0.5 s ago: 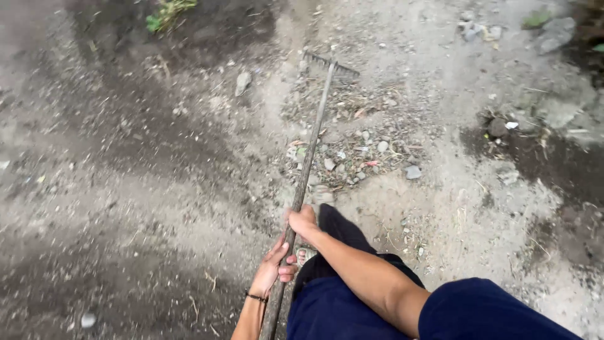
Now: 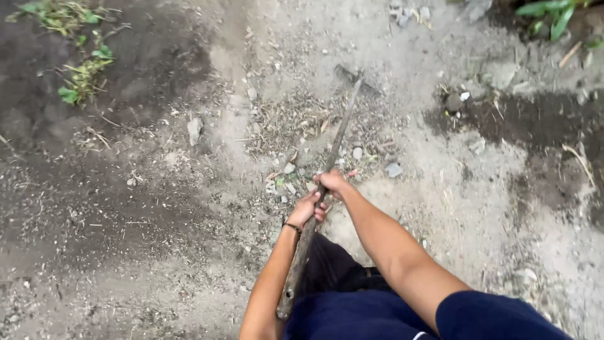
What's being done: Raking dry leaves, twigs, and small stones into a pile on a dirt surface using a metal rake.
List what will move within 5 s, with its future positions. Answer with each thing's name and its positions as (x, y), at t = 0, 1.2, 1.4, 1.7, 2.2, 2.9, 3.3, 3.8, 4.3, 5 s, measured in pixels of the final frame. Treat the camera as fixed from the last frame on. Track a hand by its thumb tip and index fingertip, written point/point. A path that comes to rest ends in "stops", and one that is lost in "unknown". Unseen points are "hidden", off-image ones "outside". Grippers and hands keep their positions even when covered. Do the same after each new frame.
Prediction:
metal rake with wooden handle: (330, 165) (161, 208) (142, 216) (136, 226) (176, 200) (212, 182) (156, 214) (96, 245) (42, 277) (176, 225)
left hand: (320, 193)/(320, 189) (119, 250)/(136, 243) (84, 271)/(105, 258) (61, 296)/(85, 277) (101, 281)/(121, 260) (198, 218)/(199, 222) (121, 252)/(121, 255) (48, 299)/(65, 297) outside (130, 263)/(144, 260)
right hand: (309, 179)/(320, 176) (123, 226)/(150, 222) (111, 242)/(131, 233) (106, 255)/(114, 252) (145, 234)/(148, 235) (182, 201)/(212, 192) (143, 227)/(169, 220) (65, 272)/(99, 262) outside/(2, 316) (141, 242)/(157, 247)

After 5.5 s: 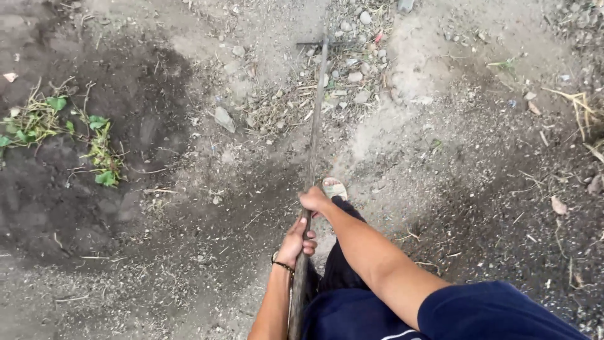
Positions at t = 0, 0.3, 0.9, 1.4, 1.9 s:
metal rake with wooden handle: (313, 159) (272, 219) (240, 270) (267, 198) (296, 184)
left hand: (306, 219)/(308, 214) (262, 281)/(266, 274) outside (266, 274)/(267, 263) (303, 226)/(312, 228)
right hand: (299, 193)/(306, 199) (258, 247)/(267, 251) (233, 321)/(230, 327) (259, 232)/(269, 226) (297, 211)/(305, 211)

